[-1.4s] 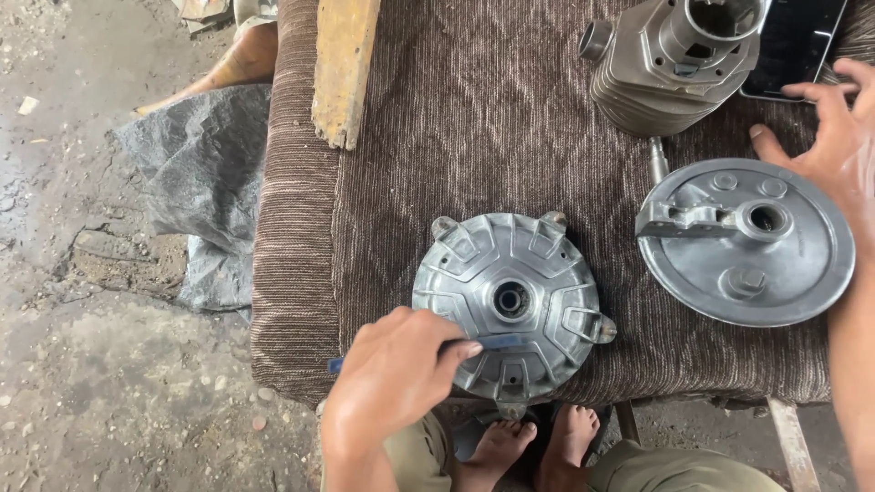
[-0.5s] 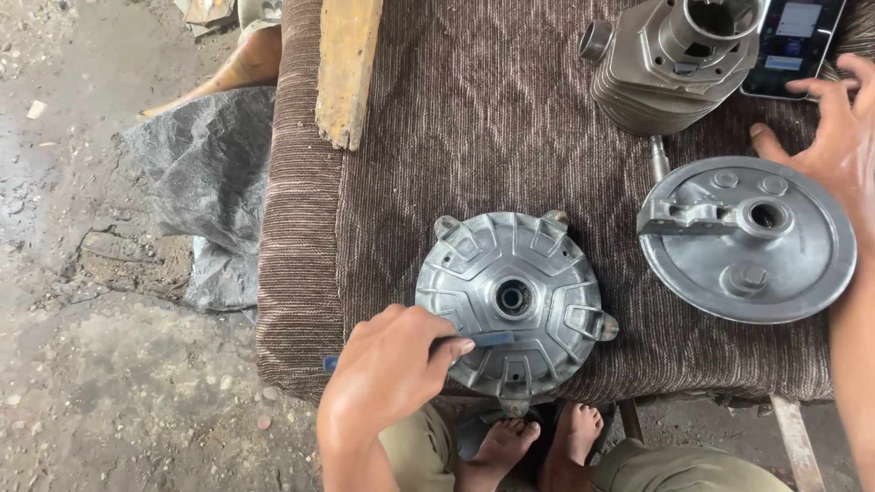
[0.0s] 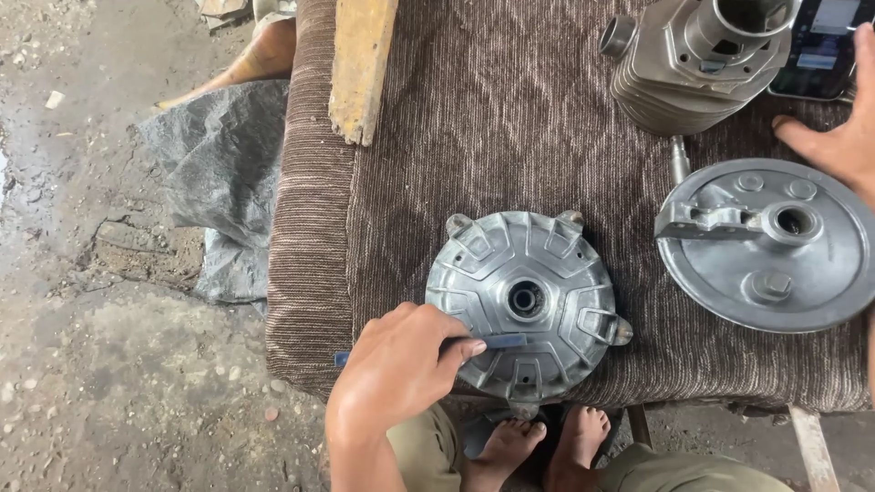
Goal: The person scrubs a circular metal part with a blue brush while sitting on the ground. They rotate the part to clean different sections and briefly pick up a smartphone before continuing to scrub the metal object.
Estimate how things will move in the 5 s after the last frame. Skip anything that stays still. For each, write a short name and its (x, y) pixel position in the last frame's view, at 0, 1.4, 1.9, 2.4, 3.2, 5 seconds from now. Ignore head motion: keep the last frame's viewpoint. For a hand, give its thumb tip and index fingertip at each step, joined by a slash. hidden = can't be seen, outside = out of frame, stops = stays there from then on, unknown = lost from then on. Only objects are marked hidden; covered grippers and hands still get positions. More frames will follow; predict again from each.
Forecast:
blue brush: (451, 346) (480, 344) (494, 330) (421, 318) (435, 296) (434, 281)
left hand: (476, 343)/(443, 372) (501, 339)/(476, 366) (510, 326)/(488, 357) (445, 315)/(437, 335) (446, 294)/(421, 322) (445, 277)/(443, 303)
right hand: (780, 119)/(855, 37) (770, 95)/(810, 76) unknown

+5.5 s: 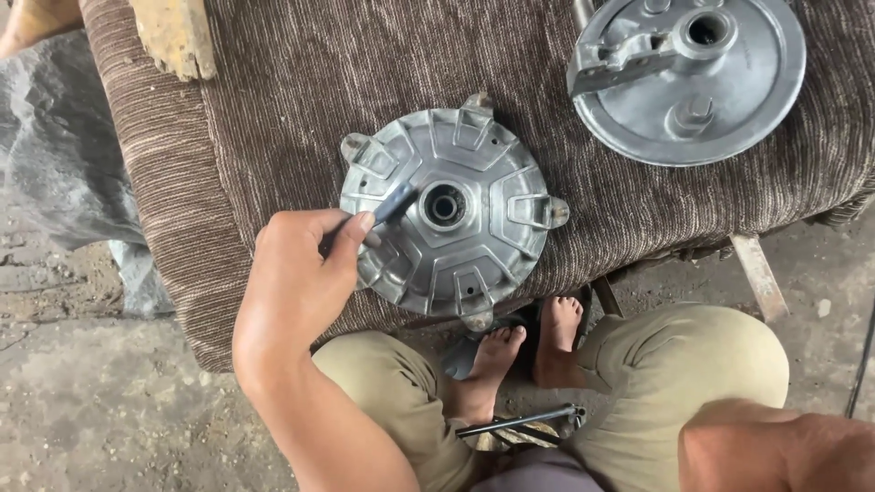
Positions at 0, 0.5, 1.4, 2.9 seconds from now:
blue brush: (342, 234) (334, 257) (341, 268) (362, 242)
left hand: (359, 225)/(367, 263) (357, 234)/(326, 295) (358, 252)/(342, 304) (372, 229)/(357, 273)

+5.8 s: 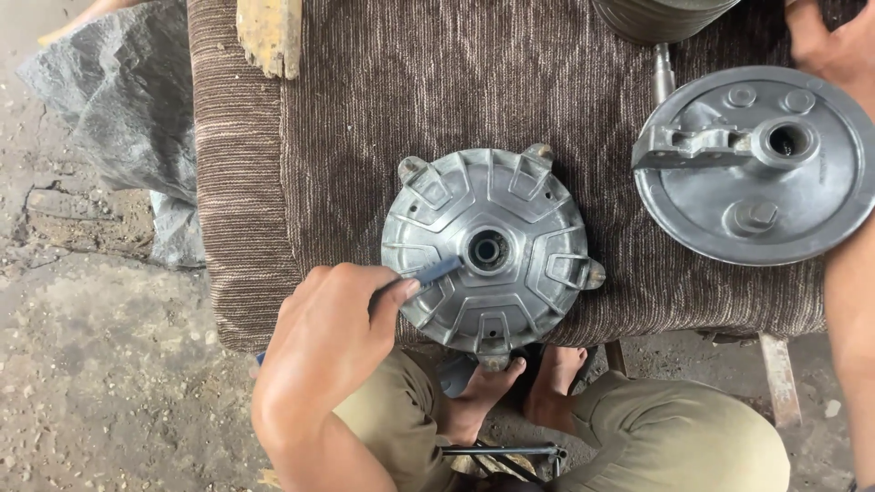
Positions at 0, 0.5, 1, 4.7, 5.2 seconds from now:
blue brush: (388, 287) (402, 247) (387, 283) (392, 277) (393, 268)
left hand: (404, 285)/(378, 332) (415, 237)/(386, 284) (401, 277)/(373, 328) (401, 274)/(382, 325) (402, 264)/(378, 317)

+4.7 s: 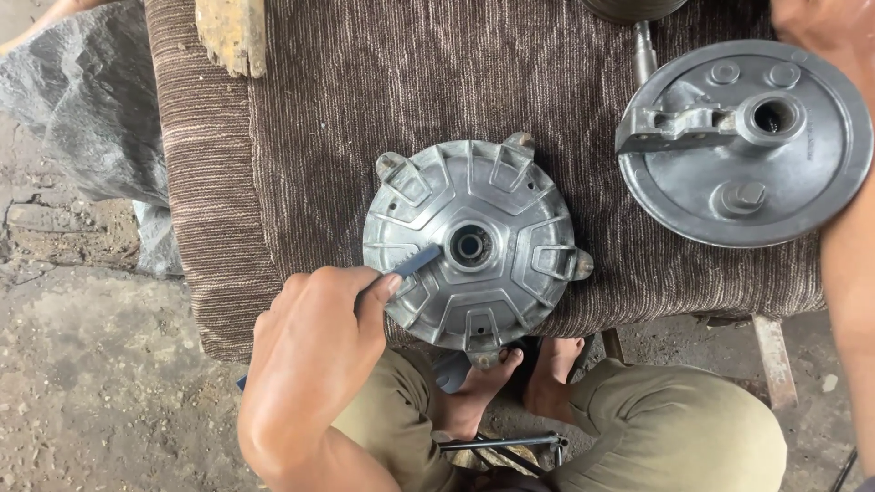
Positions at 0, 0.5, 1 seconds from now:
blue brush: (375, 284) (375, 275) (404, 238)
left hand: (384, 280)/(367, 334) (385, 270)/(362, 326) (412, 236)/(396, 278)

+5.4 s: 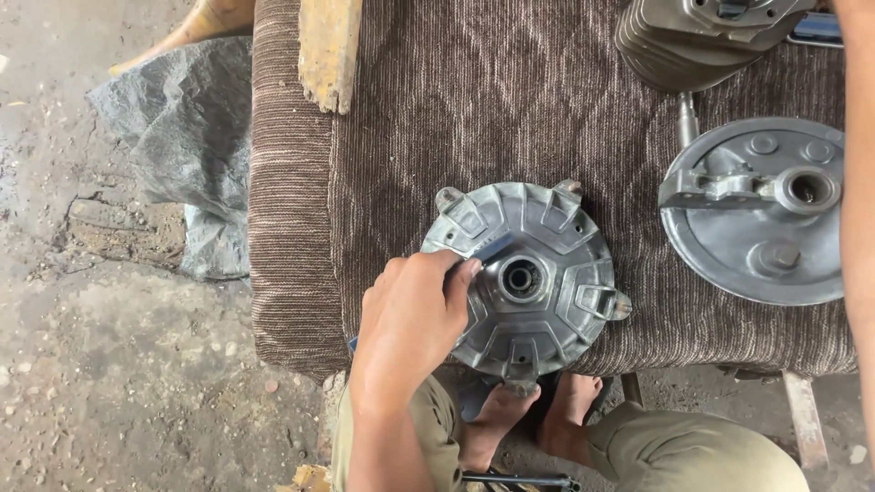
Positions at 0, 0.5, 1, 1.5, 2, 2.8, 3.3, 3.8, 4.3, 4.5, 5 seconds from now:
blue brush: (457, 269) (456, 272) (481, 273) (603, 342) (537, 260) (563, 273) (555, 281) (575, 340) (575, 383) (557, 355) (561, 360)
left hand: (467, 265)/(461, 296) (466, 269)/(461, 299) (483, 293)/(494, 282) (555, 353)/(543, 322) (442, 276)/(426, 251) (408, 268)/(422, 267) (389, 278)/(422, 247) (398, 261)/(424, 258) (408, 264)/(429, 258) (411, 265)/(432, 259) (418, 265)/(427, 247)

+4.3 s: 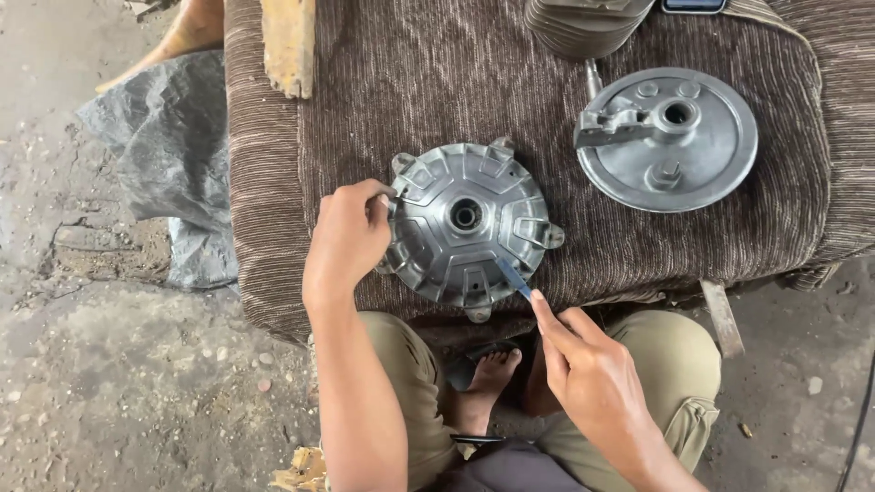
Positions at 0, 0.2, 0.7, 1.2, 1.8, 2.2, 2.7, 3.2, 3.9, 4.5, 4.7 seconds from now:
blue brush: (528, 292) (507, 263) (512, 270) (509, 267) (519, 275) (512, 265) (507, 262) (494, 275) (506, 293) (509, 302) (498, 294)
right hand: (547, 335)/(534, 293) (522, 307)/(514, 269) (526, 309)/(519, 269) (523, 308)/(517, 266) (538, 314)/(526, 271) (532, 307)/(520, 263) (526, 305)/(514, 261) (515, 316)/(502, 276) (536, 328)/(516, 291) (546, 339)/(519, 303) (539, 332)/(509, 295)

